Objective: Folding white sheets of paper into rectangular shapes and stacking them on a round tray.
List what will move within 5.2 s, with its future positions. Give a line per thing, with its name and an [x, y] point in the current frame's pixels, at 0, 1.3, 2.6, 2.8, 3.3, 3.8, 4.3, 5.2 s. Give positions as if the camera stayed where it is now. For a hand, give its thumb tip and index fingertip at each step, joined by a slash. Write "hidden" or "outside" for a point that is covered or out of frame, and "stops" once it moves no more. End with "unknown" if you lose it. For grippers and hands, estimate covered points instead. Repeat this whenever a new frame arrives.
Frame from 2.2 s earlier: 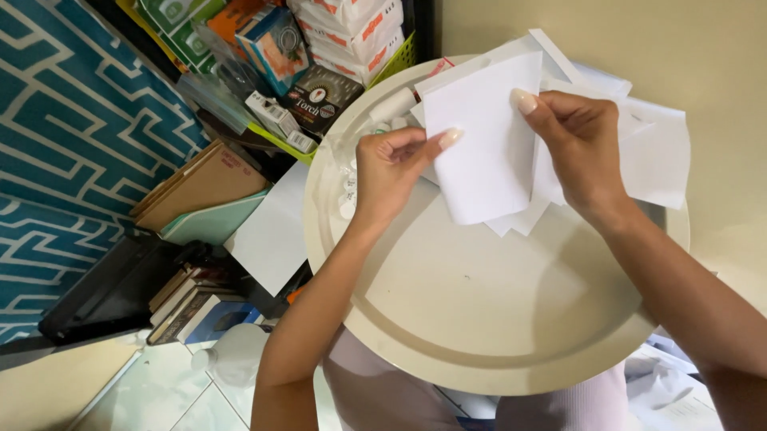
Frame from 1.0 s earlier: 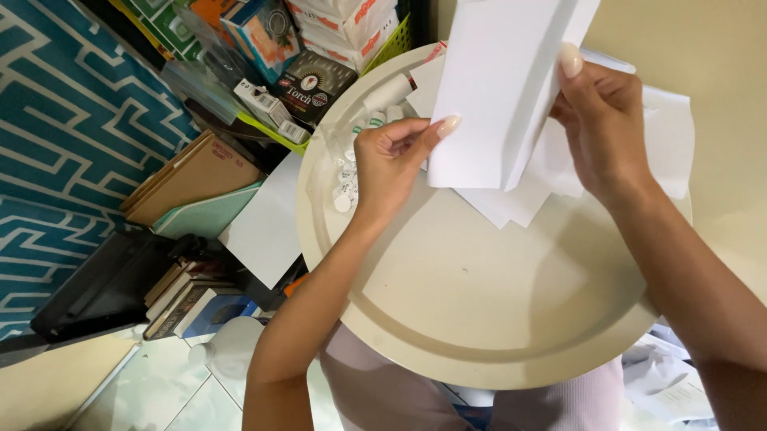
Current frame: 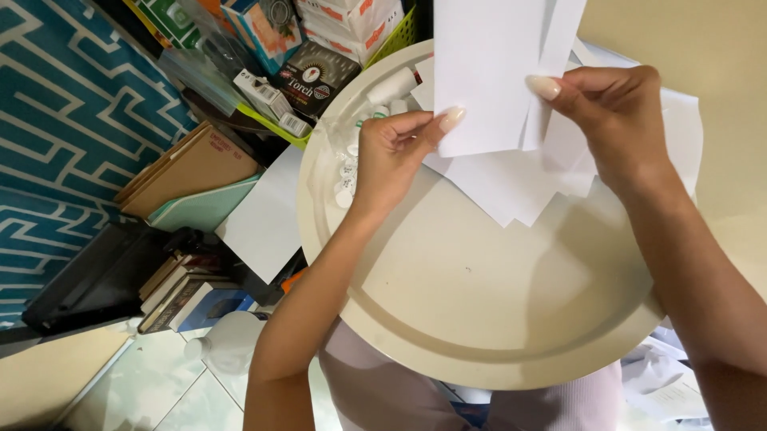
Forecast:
white paper sheet with narrow flap: [501, 66] [486, 57] [491, 201] [500, 229] [495, 222] [497, 291] stops
white paper sheet with narrow flap: hidden hidden [535, 105] [535, 105] [535, 105] [535, 105] [510, 144] [529, 37]
left hand: [453, 121]/[452, 139] [425, 103]/[425, 96] [454, 173]/[459, 178] [471, 190]/[470, 201] [463, 185]/[454, 196] [440, 173]/[427, 180] [462, 203]/[428, 174] [433, 65]/[464, 62]
right hand: [535, 82]/[540, 110] [513, 93]/[510, 122] [551, 148]/[539, 127] [482, 196]/[489, 197] [532, 180]/[535, 183] [555, 186]/[536, 186] [546, 90]/[561, 96] [617, 24]/[611, 46]

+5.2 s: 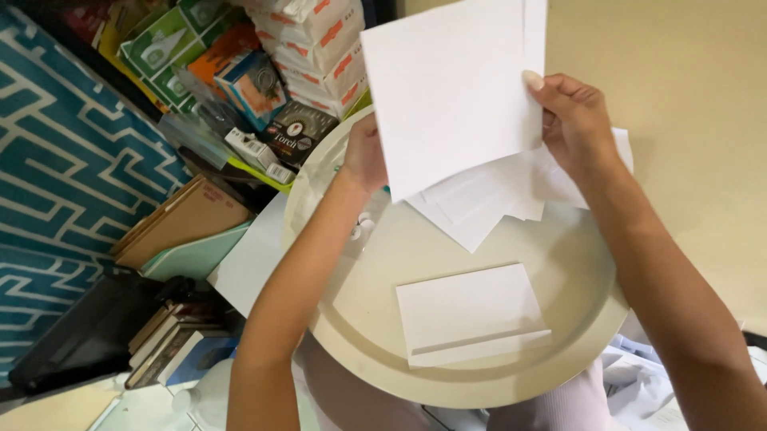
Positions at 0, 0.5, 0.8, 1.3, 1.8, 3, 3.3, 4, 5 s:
white paper sheet with narrow flap: [458, 93] [438, 106] [422, 105] [419, 108] [429, 114] [428, 120] [428, 126] [457, 105] [452, 105]
left hand: [393, 116]/[418, 113] [428, 124]/[387, 63] [413, 111]/[356, 60] [422, 120]/[359, 70] [442, 137]/[373, 62] [444, 128]/[410, 94] [443, 133]/[411, 103] [447, 134]/[439, 110] [444, 124]/[438, 120]
right hand: [532, 79]/[532, 95] [489, 111]/[480, 125] [482, 118]/[474, 135] [473, 127]/[462, 133] [469, 133]/[466, 142] [473, 138]/[472, 133] [468, 139]/[468, 136] [489, 107]/[492, 109] [487, 109]/[491, 110]

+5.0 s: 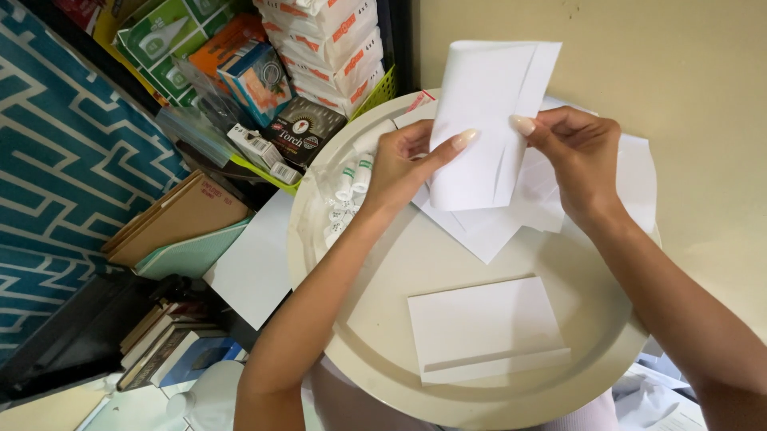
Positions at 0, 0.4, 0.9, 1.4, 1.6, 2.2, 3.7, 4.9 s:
white paper sheet with narrow flap: [489, 123] [490, 123] [500, 115] [503, 109] [515, 101] [527, 99] [468, 152] [482, 124]
left hand: [472, 139]/[464, 134] [465, 140]/[458, 140] [451, 128]/[454, 135] [450, 130]/[452, 135] [456, 140]/[456, 140] [467, 153]/[448, 175] [431, 116]/[427, 114] [428, 126]/[434, 128]
right hand: [517, 123]/[521, 124] [518, 121]/[526, 125] [530, 115]/[536, 129] [532, 113]/[537, 125] [546, 105]/[554, 116] [555, 100]/[559, 112] [497, 144]/[501, 143] [545, 124]/[574, 60]

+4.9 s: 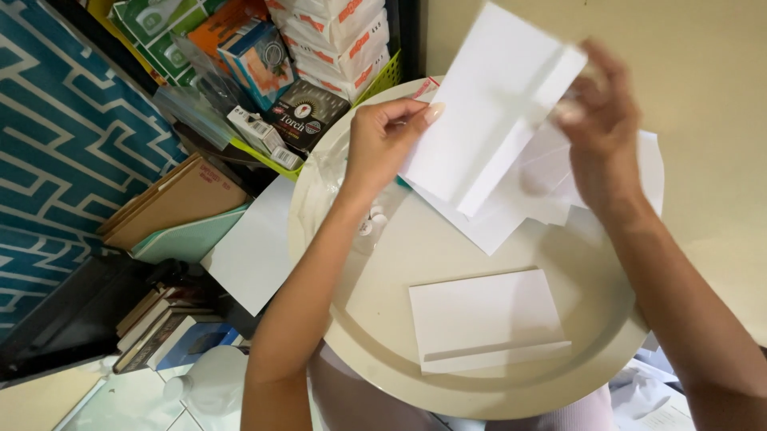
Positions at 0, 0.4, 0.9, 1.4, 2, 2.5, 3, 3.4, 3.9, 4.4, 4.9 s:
white paper sheet with narrow flap: [491, 110] [475, 234] [464, 214] [504, 203] [487, 312] stops
white paper sheet with narrow flap: hidden [497, 125] [497, 125] [497, 125] [497, 125] [495, 131] [500, 49] [473, 64] [426, 96] [401, 117] [404, 121]
left hand: [436, 111]/[442, 113] [454, 197]/[457, 211] [451, 180]/[452, 187] [441, 170]/[432, 184] [436, 166]/[430, 168] [448, 170]/[421, 177] [368, 92]/[363, 66] [373, 83]/[405, 78] [432, 106]/[371, 57] [416, 104]/[348, 61] [407, 96]/[349, 69]
right hand: [557, 111]/[589, 45] [488, 210]/[487, 201] [544, 180]/[538, 172] [541, 165]/[543, 164] [508, 251]/[492, 217] [527, 90]/[555, 84] [580, 39]/[583, 41] [570, 35]/[557, 49] [495, 86]/[470, 90] [446, 133]/[434, 139] [443, 140]/[439, 137]

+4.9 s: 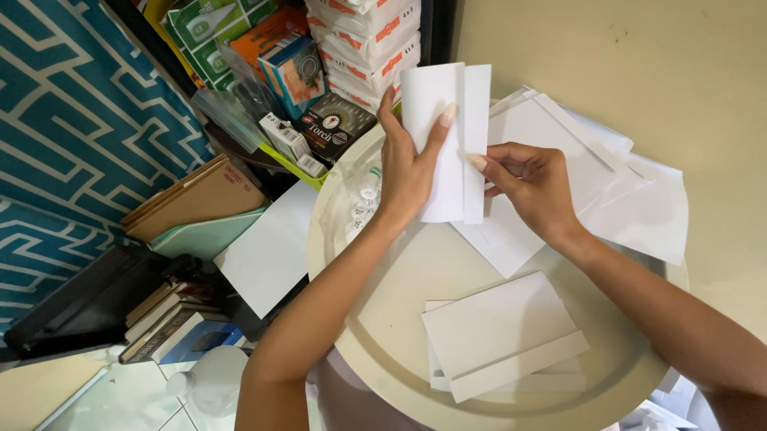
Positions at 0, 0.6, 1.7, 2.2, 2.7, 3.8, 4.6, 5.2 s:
white paper sheet with narrow flap: [447, 141] [478, 122] [488, 115] [491, 117] [490, 114] [481, 115] [488, 115] [464, 127]
left hand: [446, 117]/[389, 87] [459, 138]/[422, 67] [472, 141]/[440, 92] [480, 146]/[437, 90] [484, 149]/[446, 103] [482, 154]/[452, 107] [465, 146]/[455, 133] [478, 153]/[439, 171]
right hand: [476, 161]/[471, 158] [502, 148]/[500, 145] [505, 148]/[505, 140] [508, 144]/[511, 137] [518, 131]/[514, 136] [506, 140]/[522, 173] [525, 130]/[542, 164] [496, 146]/[501, 154]

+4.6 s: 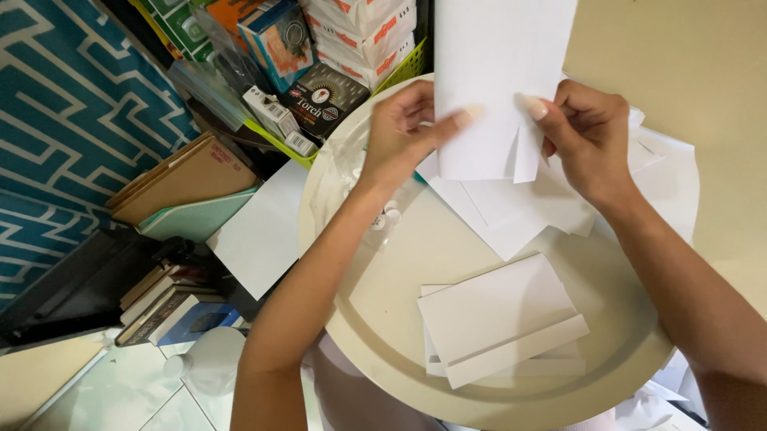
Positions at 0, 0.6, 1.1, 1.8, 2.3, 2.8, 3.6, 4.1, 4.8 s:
white paper sheet with narrow flap: [497, 81] [470, 96] [489, 85] [512, 73] [503, 77] [492, 81] [491, 245] [489, 222] [507, 206]
left hand: [467, 119]/[456, 104] [482, 127]/[439, 147] [479, 122]/[470, 129] [460, 112]/[456, 93] [450, 98]/[450, 104] [443, 95]/[442, 104] [481, 222]/[473, 225] [478, 195]/[455, 198] [486, 185]/[452, 197]
right hand: [534, 101]/[552, 139] [501, 119]/[507, 128] [517, 103]/[527, 116] [539, 87]/[551, 109] [531, 93]/[545, 116] [525, 103]/[536, 54] [492, 214]/[493, 225] [559, 160]/[552, 166] [535, 174]/[539, 171]

